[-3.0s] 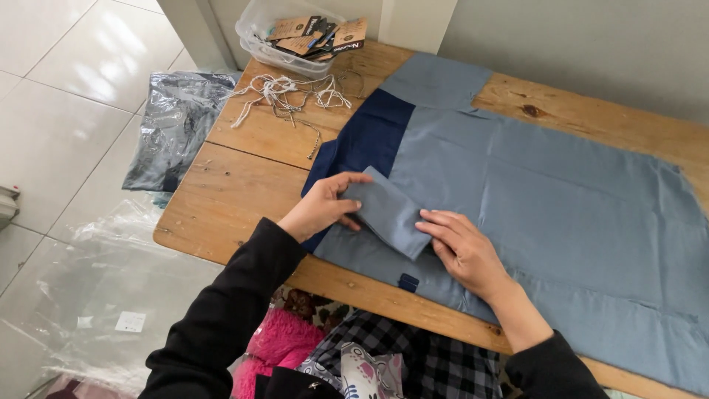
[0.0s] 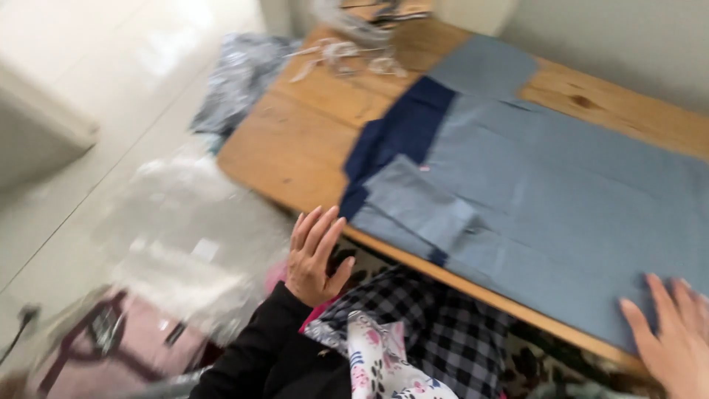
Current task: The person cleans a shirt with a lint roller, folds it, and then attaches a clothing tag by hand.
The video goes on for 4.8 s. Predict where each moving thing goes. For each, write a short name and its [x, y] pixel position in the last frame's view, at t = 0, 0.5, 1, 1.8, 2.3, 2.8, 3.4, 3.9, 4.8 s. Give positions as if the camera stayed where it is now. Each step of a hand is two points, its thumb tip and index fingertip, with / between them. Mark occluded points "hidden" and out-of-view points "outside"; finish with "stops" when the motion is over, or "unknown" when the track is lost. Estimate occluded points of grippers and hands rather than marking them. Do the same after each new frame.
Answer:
blue-grey shirt with navy trim: [532, 194] [532, 194] [532, 194] [513, 194] [519, 206] [530, 216] [525, 222] [523, 213] [505, 208]
yellow-handled lint roller: hidden outside outside [496, 111] [544, 79] [651, 189] [689, 278] outside outside
left hand: [352, 259]/[345, 224] [411, 196]/[413, 165] [399, 91]/[399, 71] [432, 150]/[431, 103] [432, 157]/[433, 121] [427, 157]/[432, 120] [422, 156]/[430, 120] [418, 151]/[428, 117] [431, 77]/[428, 63]
right hand: [629, 306]/[652, 280] outside [674, 268]/[701, 256] [509, 127]/[523, 114] [555, 93]/[572, 89] [665, 213]/[681, 208] [707, 317]/outside outside [657, 178]/[662, 160]

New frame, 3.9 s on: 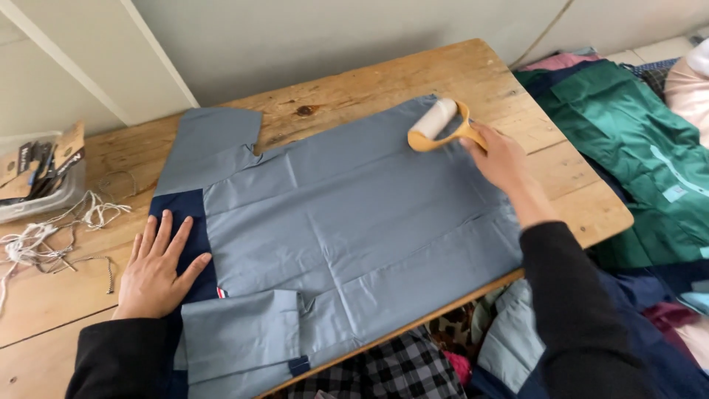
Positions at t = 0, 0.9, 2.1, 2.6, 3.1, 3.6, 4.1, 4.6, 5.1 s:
blue-grey shirt with navy trim: [332, 233] [323, 217] [317, 281] [286, 272] [322, 262] [324, 257] [329, 243] [319, 251] [317, 262]
yellow-handled lint roller: [445, 129] [505, 110] stops
left hand: [206, 257]/[188, 218] [168, 173]/[154, 162] [169, 264]/[150, 251] [171, 282]/[160, 259] [161, 267]/[147, 241] [189, 234]/[176, 203] [205, 219]/[196, 210] [280, 239]/[268, 201] [286, 294]/[263, 240]
right hand: [467, 138]/[478, 126] [398, 117]/[390, 101] [314, 242]/[310, 209] [249, 254]/[244, 240] [361, 214]/[354, 188] [401, 193]/[400, 162] [402, 138]/[404, 131] [427, 154]/[431, 130] [426, 214]/[417, 180]

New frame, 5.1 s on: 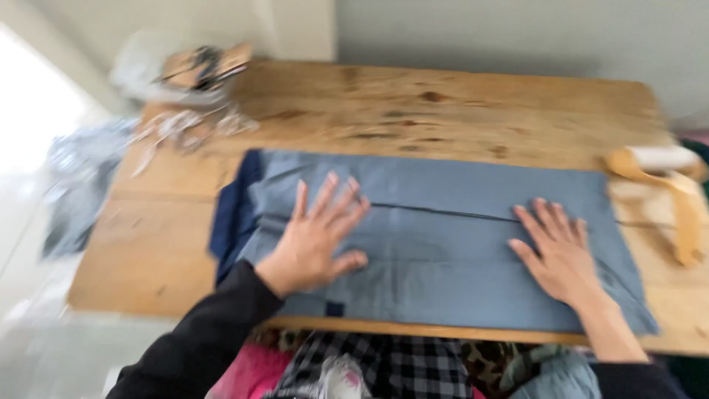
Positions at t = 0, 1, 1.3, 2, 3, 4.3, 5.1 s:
blue-grey shirt with navy trim: [421, 238] [458, 219] [458, 219] [410, 231] [416, 234] [371, 227] [379, 233]
yellow-handled lint roller: [665, 180] [666, 170] [668, 156] [640, 213] [685, 217] [683, 219] [580, 221]
left hand: [363, 255]/[363, 200] [421, 351]/[429, 289] [426, 299]/[426, 224] [440, 204]/[427, 164] [553, 300]/[551, 223] [534, 289]/[533, 216] [530, 386]/[553, 328]
right hand: [516, 244]/[520, 208] [660, 206]/[706, 190] [665, 192]/[689, 177] [644, 248]/[670, 229] [679, 247]/outside [533, 245]/[532, 214] [602, 256]/[615, 234]

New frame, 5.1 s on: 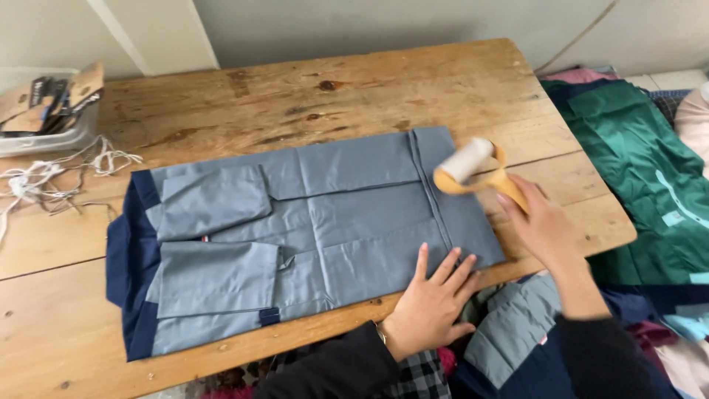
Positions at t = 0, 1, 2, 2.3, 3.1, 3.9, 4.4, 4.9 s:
blue-grey shirt with navy trim: [305, 233] [314, 230] [209, 343] [229, 242] [220, 250] [335, 181] [333, 183] [335, 190]
yellow-handled lint roller: [479, 172] [546, 181] [511, 167] [511, 167] [511, 167] [511, 167] [511, 167] [519, 161]
left hand: [474, 330]/[480, 272] [469, 296]/[481, 272] outside [73, 304]/[56, 283] [112, 281]/[70, 257] [232, 184]/[216, 159] [319, 207]/[299, 167] [237, 182]/[199, 148]
right hand: [503, 197]/[509, 175] [564, 210]/[576, 193] unknown

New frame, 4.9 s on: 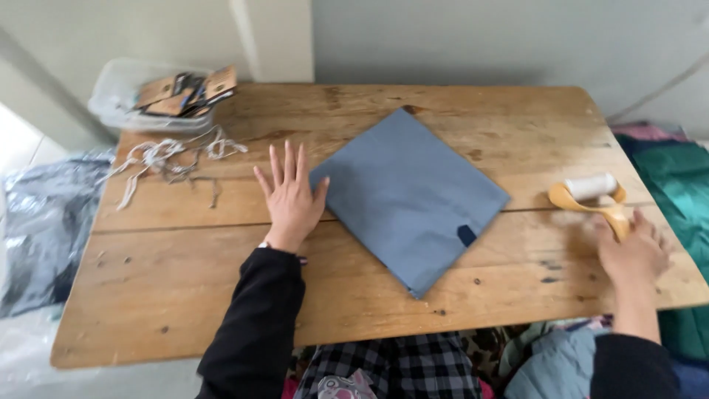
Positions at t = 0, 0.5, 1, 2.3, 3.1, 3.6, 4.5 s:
blue-grey shirt with navy trim: [410, 199] [410, 199] [401, 199] [390, 217] [376, 253] [382, 252] [376, 198]
yellow-handled lint roller: [593, 198] [375, 182] [422, 150] [547, 220] [554, 197] stops
left hand: [328, 180]/[303, 147] [275, 155]/[229, 136] [381, 211]/[368, 170] [372, 252]/[354, 209] [344, 265]/[330, 260] [349, 255]/[345, 250] [286, 135]/[314, 135]
right hand: [595, 218]/[635, 210] [396, 203]/[403, 184] [435, 164]/[447, 151] [565, 245]/[575, 228] [433, 230]/[447, 198] [422, 223]/[424, 200] [407, 280]/[404, 230]

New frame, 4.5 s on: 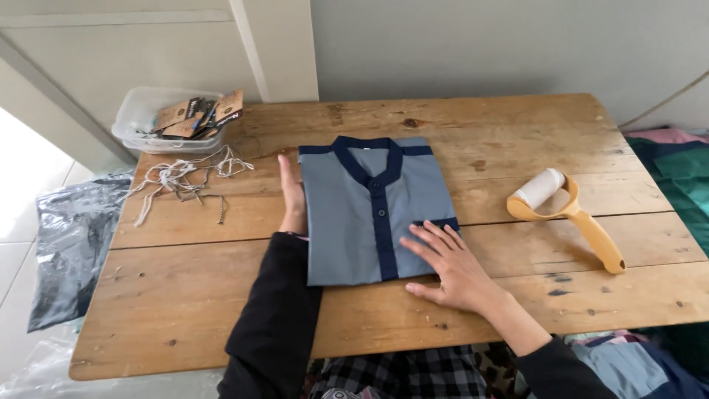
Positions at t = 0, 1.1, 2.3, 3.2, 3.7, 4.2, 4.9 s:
blue-grey shirt with navy trim: [374, 211] [403, 200] [403, 197] [403, 205] [402, 233] [374, 257] [355, 236]
yellow-handled lint roller: [554, 205] [548, 182] [338, 181] [525, 259] [414, 150] [501, 180] hidden
left hand: [286, 152]/[315, 150] [316, 169]/[312, 150] [275, 153]/[276, 136] [447, 257]/[446, 214] [426, 310]/[439, 265] [374, 307]/[384, 247] [329, 286]/[338, 228]
right hand: [405, 292]/[402, 241] [560, 205]/[579, 197] [361, 205]/[366, 182] [551, 289]/[562, 274] [433, 166]/[440, 156] [482, 194]/[494, 177] [270, 158]/[259, 128]

